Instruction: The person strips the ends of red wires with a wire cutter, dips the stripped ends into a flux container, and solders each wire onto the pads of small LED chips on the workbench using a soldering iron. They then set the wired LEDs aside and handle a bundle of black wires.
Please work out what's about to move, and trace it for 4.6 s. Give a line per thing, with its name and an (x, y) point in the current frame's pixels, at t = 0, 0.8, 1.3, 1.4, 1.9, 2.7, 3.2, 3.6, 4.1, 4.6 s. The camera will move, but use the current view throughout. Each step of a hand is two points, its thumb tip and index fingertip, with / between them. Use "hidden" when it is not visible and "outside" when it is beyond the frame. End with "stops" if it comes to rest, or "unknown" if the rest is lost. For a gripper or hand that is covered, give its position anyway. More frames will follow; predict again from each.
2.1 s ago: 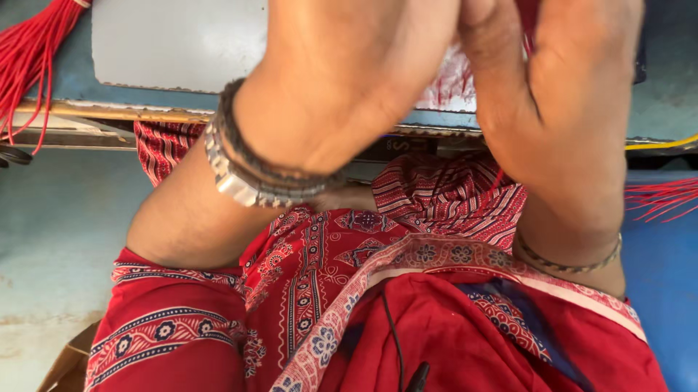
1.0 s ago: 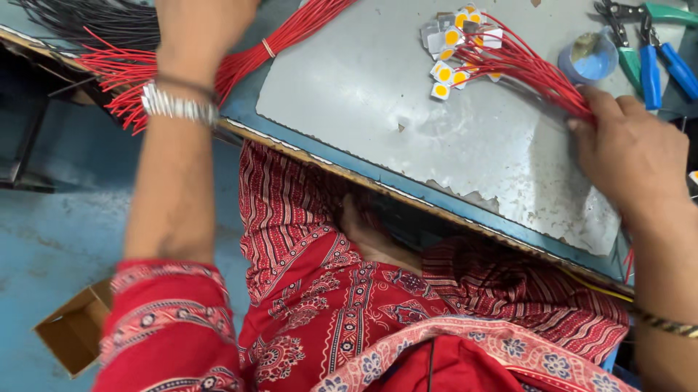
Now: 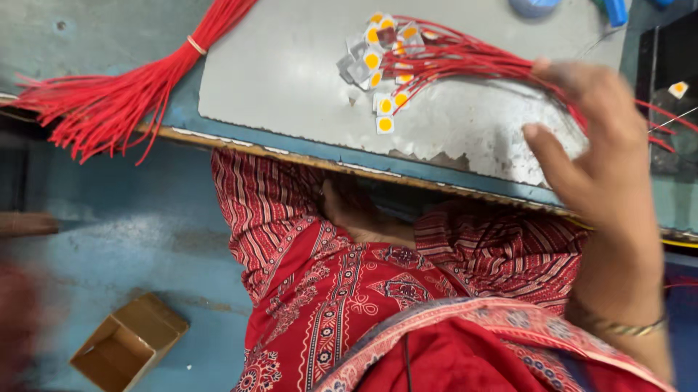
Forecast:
large banded bundle of black wires: hidden (354, 229) (352, 228) (355, 227) (363, 234) (352, 234) (347, 239) (345, 244) (344, 244) (330, 235)
small bunch of black wires: hidden hidden hidden hidden hidden hidden (391, 214) (383, 226) (388, 224) (385, 236)
left hand: (77, 232)/(102, 211) (358, 233)/(370, 225) (358, 234)/(360, 221) (362, 237)/(363, 223) (374, 242)/(380, 239) (364, 243)/(367, 228) (367, 242)/(363, 225) (372, 245)/(370, 222) (364, 239)/(371, 234) (346, 223)/(347, 218)
right hand: (518, 136)/(526, 83) (377, 215)/(359, 200) (364, 229)/(377, 201) (363, 230)/(374, 210) (381, 225)/(367, 230) (372, 230)/(362, 226) (377, 227)/(366, 221) (378, 234)/(362, 223) (378, 231)/(364, 219) (378, 242)/(367, 235)

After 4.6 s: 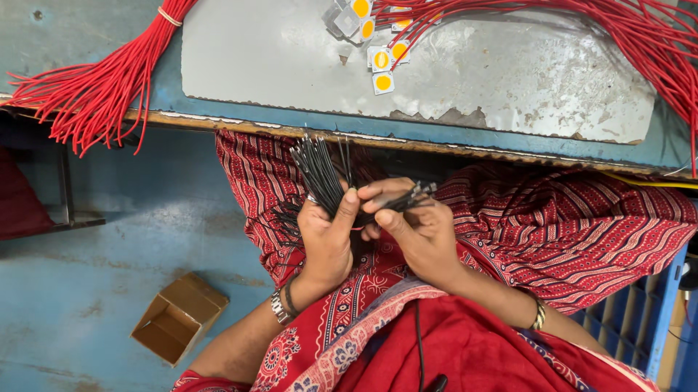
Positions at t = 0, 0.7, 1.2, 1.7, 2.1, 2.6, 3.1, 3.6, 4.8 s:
large banded bundle of black wires: (336, 207) (345, 209) (349, 200) (344, 231) (327, 264) hidden hidden hidden outside
small bunch of black wires: (393, 205) (398, 228) (396, 207) (412, 235) (518, 310) (640, 331) (626, 250) outside (482, 152)
left hand: (351, 193)/(353, 189) (362, 211)/(372, 206) (360, 195)/(372, 198) (366, 235)/(365, 231) (340, 285)/(338, 274) (150, 208)/(110, 179) (462, 215)/(458, 52) (546, 248)/(582, 238) (470, 169)/(474, 165)
right hand: (385, 212)/(374, 205) (401, 232)/(385, 228) (418, 203)/(398, 203) (437, 243)/(414, 246) outside/(693, 298) outside outside outside (484, 154)/(467, 141)

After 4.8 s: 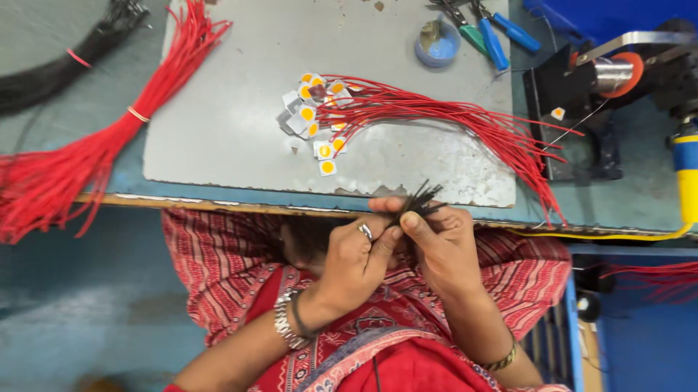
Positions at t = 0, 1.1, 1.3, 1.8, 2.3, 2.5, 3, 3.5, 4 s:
small bunch of black wires: (406, 216) (422, 224) (421, 222) (420, 225) (408, 228) (399, 227) (402, 227) (407, 225) (407, 227)
left hand: (398, 230)/(401, 227) (417, 239)/(422, 236) (417, 237)/(423, 236) (418, 238)/(419, 249) (412, 236)/(415, 239) (403, 234)/(407, 235) (407, 237)/(412, 242) (409, 238)/(416, 238) (409, 235)/(417, 234)
right hand: (408, 217)/(394, 208) (430, 224)/(441, 177) (426, 220)/(434, 175) (423, 225)/(422, 188) (421, 219)/(414, 194) (416, 229)/(412, 206) (422, 224)/(417, 223) (420, 224)/(438, 189) (425, 229)/(439, 191)

